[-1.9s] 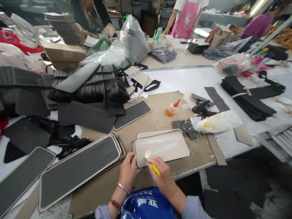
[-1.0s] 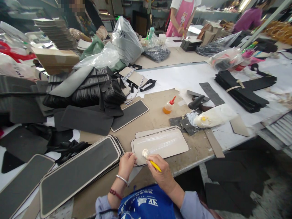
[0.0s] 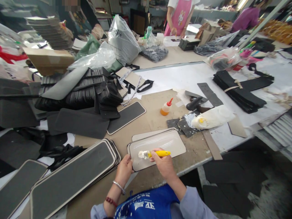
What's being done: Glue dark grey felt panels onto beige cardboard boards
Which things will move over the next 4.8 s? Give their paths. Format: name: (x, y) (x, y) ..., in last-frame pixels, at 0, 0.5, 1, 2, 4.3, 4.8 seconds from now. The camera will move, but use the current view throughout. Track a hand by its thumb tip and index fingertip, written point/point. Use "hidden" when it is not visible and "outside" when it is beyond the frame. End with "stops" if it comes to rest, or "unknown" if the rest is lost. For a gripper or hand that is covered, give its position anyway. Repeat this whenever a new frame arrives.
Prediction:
yellow-handled glue brush: (155, 155) (190, 142) (154, 169) (177, 150) (111, 132) (103, 126)
beige cardboard board: (158, 148) (158, 148) (155, 149) (149, 153) (129, 154) (138, 149)
left hand: (134, 160)/(135, 160) (135, 159)/(133, 161) (135, 160)/(135, 159) (136, 165)/(136, 156) (124, 158)/(129, 157) unknown
right hand: (153, 150)/(152, 152) (187, 139)/(186, 140) (153, 167)/(149, 167) (173, 147)/(172, 147) (112, 134)/(115, 133) (105, 132)/(105, 125)

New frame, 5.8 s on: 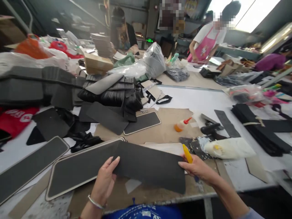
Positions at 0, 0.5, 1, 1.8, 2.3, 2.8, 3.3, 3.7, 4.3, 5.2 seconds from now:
yellow-handled glue brush: (188, 156) (192, 150) (184, 148) (183, 147) (183, 147) (185, 147) (192, 155) stops
beige cardboard board: (167, 149) (167, 149) (168, 152) (166, 151) (166, 153) (168, 154) (168, 154) (169, 156) (171, 156) (172, 153)
dark grey felt panel: (150, 166) (167, 158) (165, 155) (164, 154) (163, 155) (164, 156) (166, 156) (165, 156) (166, 157) (167, 155)
left hand: (120, 159)/(120, 155) (142, 162)/(138, 170) (141, 160)/(140, 166) (139, 159)/(139, 166) (140, 161)/(136, 159) (142, 162)/(136, 158) (143, 161)/(141, 163) (144, 161)/(141, 164) (144, 158)/(142, 161) (145, 156)/(142, 161)
right hand: (179, 163)/(181, 162) (187, 152)/(190, 155) (182, 149)/(184, 150) (181, 148)/(184, 151) (181, 148)/(184, 150) (183, 148)/(186, 150) (188, 156)/(189, 159) (188, 157)/(191, 160) stops

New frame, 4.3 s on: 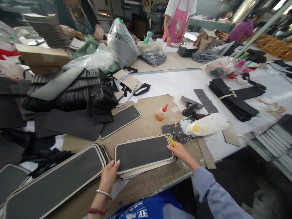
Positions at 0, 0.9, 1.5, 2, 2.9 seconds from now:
yellow-handled glue brush: (173, 142) (175, 142) (180, 137) (156, 143) (109, 152)
beige cardboard board: (144, 154) (145, 153) (140, 150) (112, 165) (58, 186)
dark grey felt panel: (144, 153) (145, 152) (140, 149) (114, 162) (62, 183)
left hand: (122, 160)/(122, 164) (122, 158)/(121, 164) (109, 160)/(110, 158) (71, 189)/(75, 182) outside
right hand: (169, 146)/(172, 149) (169, 146)/(173, 148) (170, 140)/(174, 142) (147, 147)/(153, 150) (99, 157)/(106, 159)

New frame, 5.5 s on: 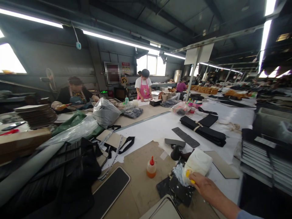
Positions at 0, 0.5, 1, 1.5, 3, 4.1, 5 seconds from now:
yellow-handled glue brush: (192, 178) (196, 177) (221, 191) outside outside outside outside
beige cardboard board: (165, 212) (165, 212) outside outside outside outside outside
right hand: (195, 182)/(189, 182) (196, 179)/(194, 179) (216, 191)/(220, 193) outside outside outside outside

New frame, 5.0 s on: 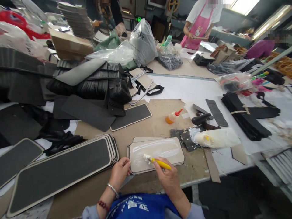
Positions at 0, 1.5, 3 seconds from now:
yellow-handled glue brush: (157, 162) (159, 150) (152, 147)
left hand: (132, 162)/(131, 164) (133, 172)/(137, 168) (134, 170)/(137, 172)
right hand: (157, 162)/(154, 158) (154, 151)/(153, 155) (150, 148)/(151, 150)

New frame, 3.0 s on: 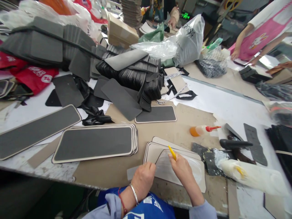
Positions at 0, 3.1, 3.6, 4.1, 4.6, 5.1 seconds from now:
yellow-handled glue brush: (173, 154) hidden hidden outside (213, 185) (205, 178)
beige cardboard board: (178, 167) hidden hidden (215, 173) stops
dark grey felt panel: (121, 99) hidden hidden (172, 182) (171, 169) (170, 166)

